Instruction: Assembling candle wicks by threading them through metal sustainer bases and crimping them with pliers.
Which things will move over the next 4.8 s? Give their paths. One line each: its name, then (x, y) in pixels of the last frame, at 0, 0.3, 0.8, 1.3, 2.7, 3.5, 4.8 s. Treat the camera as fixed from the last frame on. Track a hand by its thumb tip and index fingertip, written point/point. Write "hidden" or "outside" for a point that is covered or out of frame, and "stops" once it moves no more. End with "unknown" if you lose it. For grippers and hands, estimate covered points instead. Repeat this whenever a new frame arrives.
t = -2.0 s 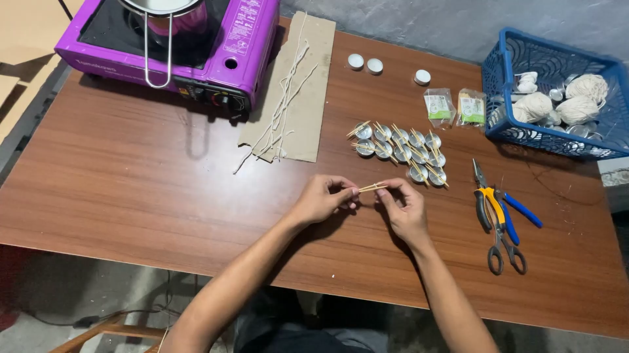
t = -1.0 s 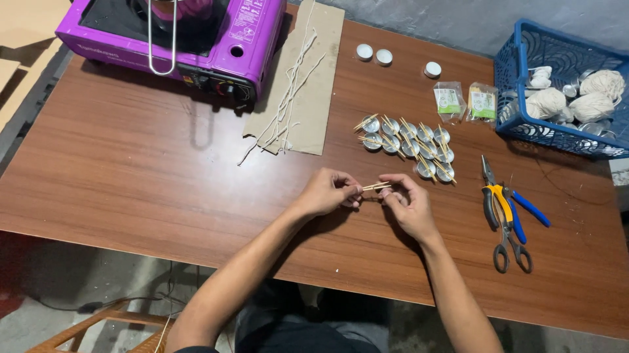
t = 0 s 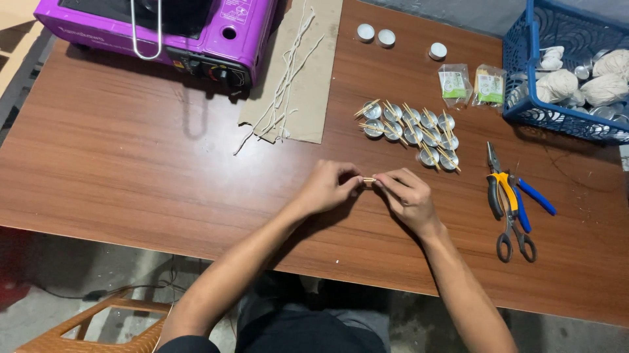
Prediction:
left hand: (361, 178)/(364, 177) (361, 186)/(367, 182) (358, 186)/(363, 182) (358, 190)/(363, 186) (367, 189)/(362, 195) (364, 190)/(363, 194) (365, 189)/(366, 191)
right hand: (376, 180)/(373, 178) (375, 180)/(372, 177) (374, 180)/(372, 177) (374, 182)/(372, 180) (374, 183)/(372, 182) (377, 183)/(373, 181) (537, 150)/(534, 145)

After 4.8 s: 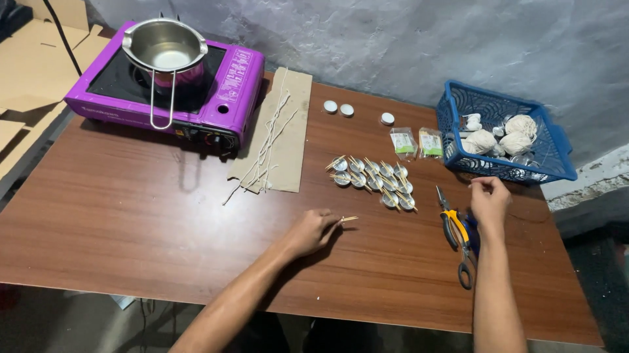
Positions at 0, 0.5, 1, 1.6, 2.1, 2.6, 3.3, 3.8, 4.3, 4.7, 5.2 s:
pair of wooden toothpicks: (345, 220) (360, 223) (369, 228) (367, 232) (366, 232) (366, 237) stops
left hand: (339, 224)/(340, 227) (353, 229)/(356, 230) (361, 234)/(366, 233) (358, 240)/(360, 238) (357, 240)/(359, 239) (358, 243)/(362, 242) (358, 243)/(363, 241) (358, 245)/(361, 243) (360, 238)/(365, 244) (360, 237)/(363, 246) (357, 239)/(359, 248)
right hand: (474, 187)/(471, 184) (399, 235)/(396, 231) (383, 233)/(378, 231) (380, 234)/(372, 230) (372, 235)/(373, 227) (370, 239)/(368, 230) (373, 237)/(373, 230) (370, 238)/(369, 236) (368, 237)/(367, 232) stops

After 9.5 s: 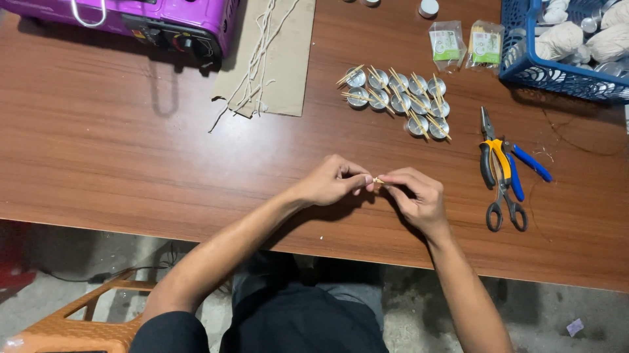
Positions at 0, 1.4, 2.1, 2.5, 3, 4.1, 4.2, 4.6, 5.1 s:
pair of wooden toothpicks: (377, 180) (373, 179) (376, 193) (373, 188) (373, 173) (375, 167) (376, 166) (381, 177) (378, 166)
thin copper wire: hidden hidden hidden hidden hidden (500, 247) (502, 246) (403, 198) (420, 172)
left hand: (369, 183)/(374, 192) (363, 182)/(367, 192) (364, 194)/(370, 203) (363, 188)/(369, 198) (366, 177)/(371, 187) (366, 170)/(370, 181) (365, 169)/(369, 181) (370, 179)/(374, 192) (367, 171)/(372, 182)
right hand: (384, 183)/(380, 179) (382, 190)/(383, 189) (384, 191)/(380, 188) (383, 190)/(381, 189) (381, 199)/(381, 184) (468, 285)/(482, 281) (473, 290)/(481, 289) outside/(620, 352) (615, 152)/(605, 145)

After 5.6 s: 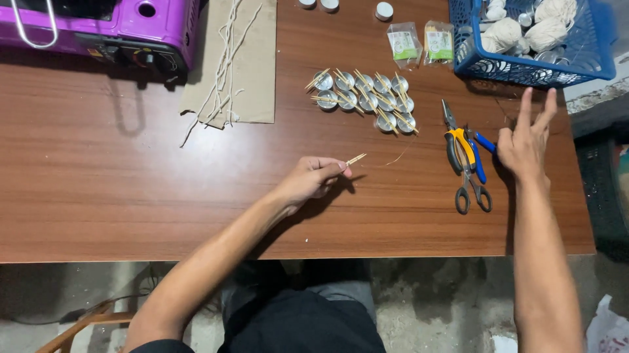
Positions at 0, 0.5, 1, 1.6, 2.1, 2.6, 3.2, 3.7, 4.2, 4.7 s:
blue-handled wire cutters: (479, 149) (479, 149) (479, 149) (479, 149) (479, 149) (479, 154) (511, 208) (371, 217) (371, 205) (368, 208)
black-handled scissors: (470, 189) (470, 189) (467, 186) (462, 201) (450, 210) (442, 227) stops
thin copper wire: (399, 157) (419, 153) (416, 153) (416, 159) (415, 162) (414, 159) (411, 166) (414, 165) (413, 177) (410, 175)
right hand: (510, 128)/(531, 85) (519, 175)/(514, 176) (462, 188)/(481, 178) (471, 212)/(485, 211) (478, 179)/(478, 170) (474, 173)/(487, 149) (530, 205)/(510, 210) (388, 208)/(352, 220) (383, 195)/(352, 206) (382, 198)/(349, 209)

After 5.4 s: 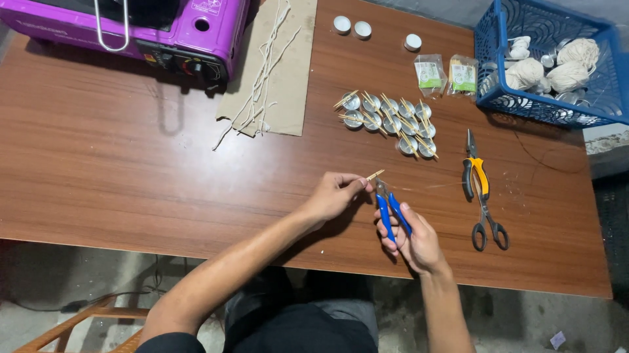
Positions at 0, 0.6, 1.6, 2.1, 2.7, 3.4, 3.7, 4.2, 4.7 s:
pair of wooden toothpicks: (374, 176) (364, 165) (368, 168) (368, 168) (367, 168) (370, 172) (374, 180) (370, 184) (349, 188)
blue-handled wire cutters: (389, 210) (402, 199) (474, 220) (493, 210) (503, 199) (494, 202) (515, 219) stops
yellow and black needle-nose pliers: (475, 165) (475, 165) (475, 165) (475, 165) (475, 165) (475, 165) (471, 163) (492, 167) (430, 180)
left hand: (366, 180)/(373, 186) (358, 173)/(366, 178) (362, 176)/(370, 181) (361, 175)/(369, 182) (361, 174)/(369, 181) (363, 176)/(370, 186) (369, 184)/(376, 191) (365, 187)/(368, 196) (338, 188)/(343, 197)
right hand: (404, 203)/(376, 214) (414, 194)/(383, 202) (463, 221)/(484, 213) (475, 212)/(503, 209) (487, 199)/(513, 197) (477, 187)/(497, 179) (458, 173)/(480, 172) (502, 173)/(488, 187) (425, 201)/(415, 185)

